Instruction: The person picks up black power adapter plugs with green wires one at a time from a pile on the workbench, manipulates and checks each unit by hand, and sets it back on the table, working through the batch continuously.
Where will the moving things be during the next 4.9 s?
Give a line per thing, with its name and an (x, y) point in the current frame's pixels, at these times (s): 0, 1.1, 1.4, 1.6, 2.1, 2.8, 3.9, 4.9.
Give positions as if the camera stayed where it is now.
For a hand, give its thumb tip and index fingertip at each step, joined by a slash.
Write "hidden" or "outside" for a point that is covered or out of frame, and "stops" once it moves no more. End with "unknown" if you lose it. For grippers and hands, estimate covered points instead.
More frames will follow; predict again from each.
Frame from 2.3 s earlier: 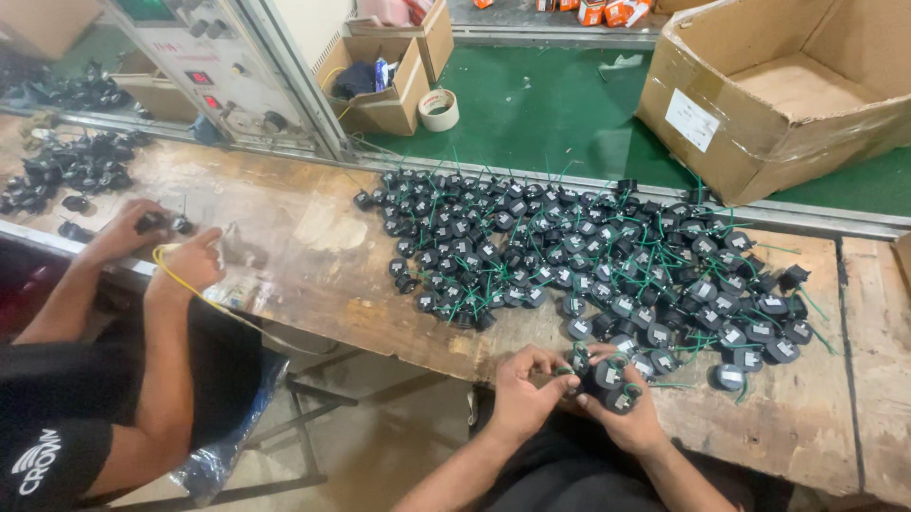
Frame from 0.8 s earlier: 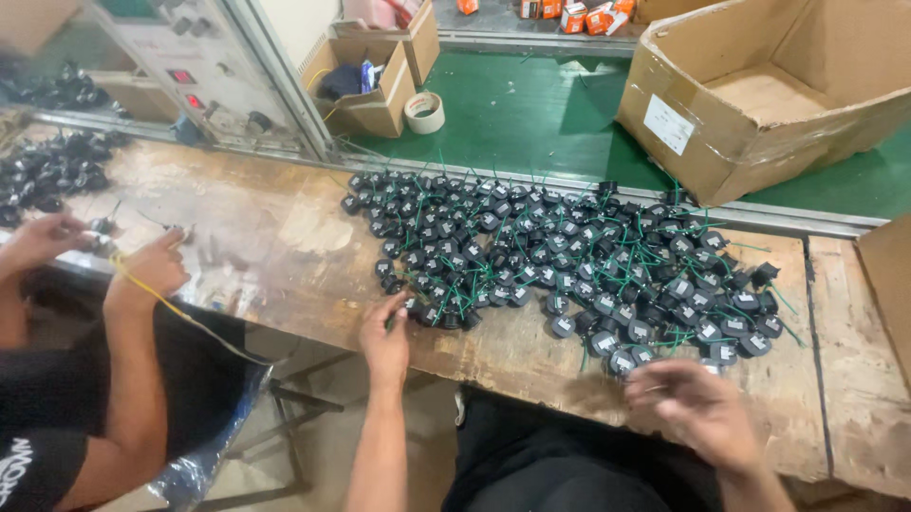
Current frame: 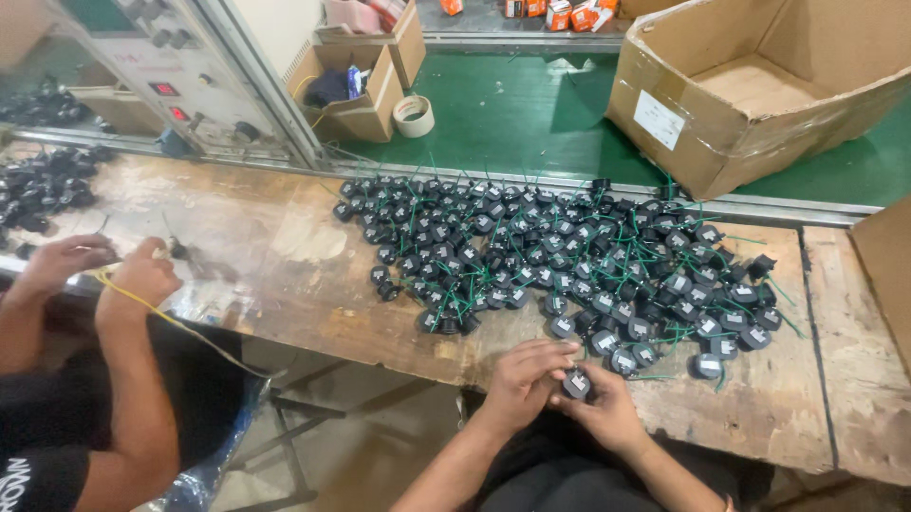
black plug with green wire: (576, 384) (572, 389) (572, 391) (570, 390) (568, 389) (571, 399) (564, 398) (573, 385)
black plug with green wire: (428, 321) (426, 328) (415, 330) (395, 328) (429, 314) (427, 319) (430, 325) (422, 333)
left hand: (557, 372)/(563, 364) (439, 339)/(421, 318) (428, 336)/(414, 313) (406, 330)/(395, 311) (405, 315)/(398, 300) (576, 378)/(577, 366) (442, 342)/(438, 320) (424, 330)/(422, 321)
right hand: (551, 396)/(554, 369) (552, 396)/(550, 364) (551, 400)/(545, 370) (549, 399)/(545, 371) (549, 401)/(546, 368) (553, 412)/(554, 386) (554, 405)/(539, 391) (557, 396)/(549, 372)

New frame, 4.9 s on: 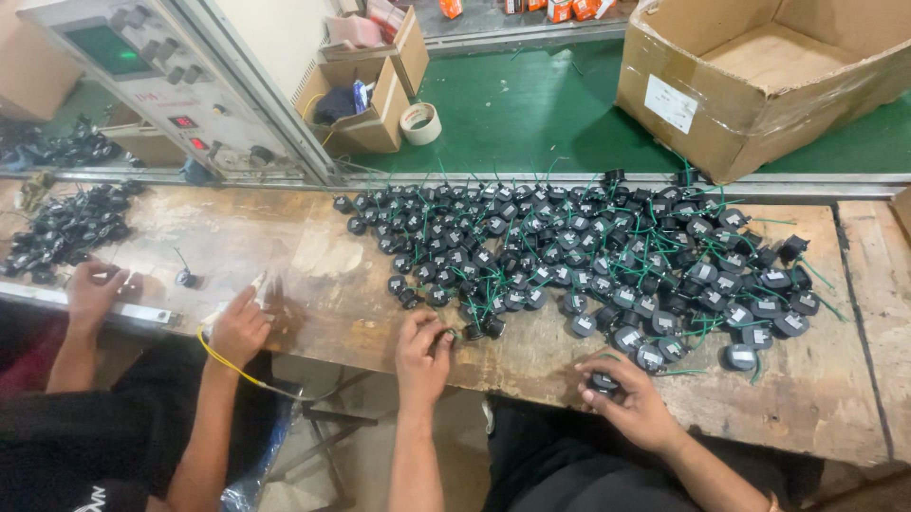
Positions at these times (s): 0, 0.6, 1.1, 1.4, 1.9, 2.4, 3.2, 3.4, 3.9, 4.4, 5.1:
black plug with green wire: (602, 383) (609, 392) (604, 399) (600, 398) (598, 402) (592, 393) (594, 396) (595, 394) (594, 385) (598, 393) (588, 367)
black plug with green wire: (444, 338) (596, 390) (588, 400) (584, 397) (582, 400) (605, 391) (616, 404) (617, 403) (615, 401) (614, 405) (630, 364)
black plug with green wire: (471, 331) (471, 331) (471, 331) (471, 331) (471, 331) (471, 331) (456, 351) (453, 349) (559, 390) (586, 395) (609, 359)
left hand: (446, 335)/(444, 326) (592, 377)/(601, 371) (577, 398)/(552, 389) (573, 403)/(566, 389) (575, 402)/(566, 391) (516, 376)/(506, 368) (468, 350)/(461, 343) (459, 349)/(454, 336) (550, 387)/(546, 381) (574, 401)/(571, 389) (521, 335)/(498, 320)
right hand: (586, 394)/(576, 370) (589, 405)/(586, 375) (582, 418)/(579, 388) (578, 417)/(571, 386) (576, 422)/(571, 390) (586, 417)/(591, 390) (578, 422)/(582, 399) (578, 420)/(580, 392) (577, 418)/(573, 371) (579, 417)/(575, 381) (613, 373)/(595, 349)

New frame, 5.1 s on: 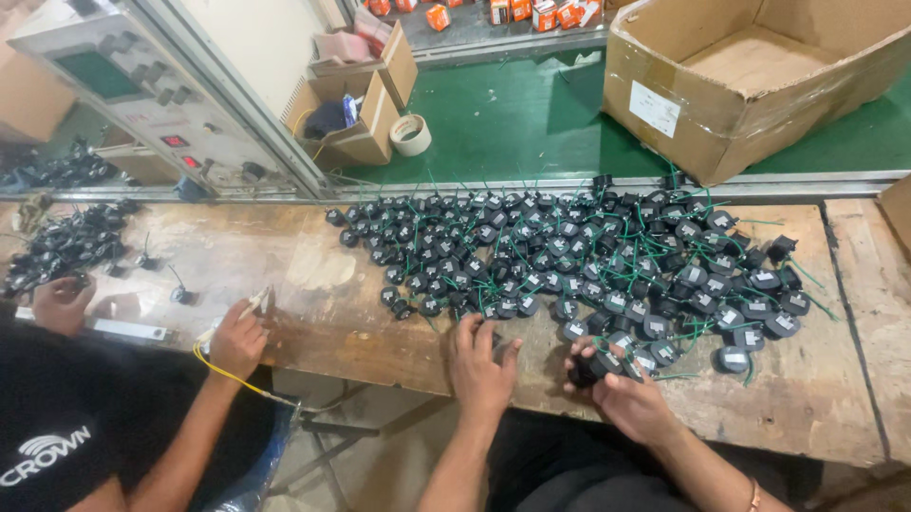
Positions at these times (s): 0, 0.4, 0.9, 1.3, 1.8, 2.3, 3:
black plug with green wire: (584, 373) (591, 386) (604, 387) (590, 398) (602, 393) (608, 389) (607, 384)
black plug with green wire: (625, 368) (626, 376) (630, 377) (613, 397) (634, 374) stops
black plug with green wire: (604, 364) (603, 363) (608, 362) (587, 383) (611, 360) (619, 358) (613, 351)
black plug with green wire: (492, 340) (474, 359) (585, 379) (569, 396) (592, 379) stops
black plug with green wire: (463, 309) (463, 309) (463, 309) (463, 309) (463, 309) (462, 315) (572, 370)
left hand: (516, 343)/(493, 328) (468, 344)/(463, 333) (575, 356)/(586, 347) (568, 381)/(546, 375) (441, 335)/(451, 308) (447, 329)/(458, 315) (576, 367)/(578, 357)
right hand: (609, 378)/(591, 355) (602, 383)/(588, 349) (601, 383)/(590, 341) (571, 409)/(568, 366) (611, 381)/(595, 343) (618, 378)/(600, 344) (606, 387)/(600, 335)

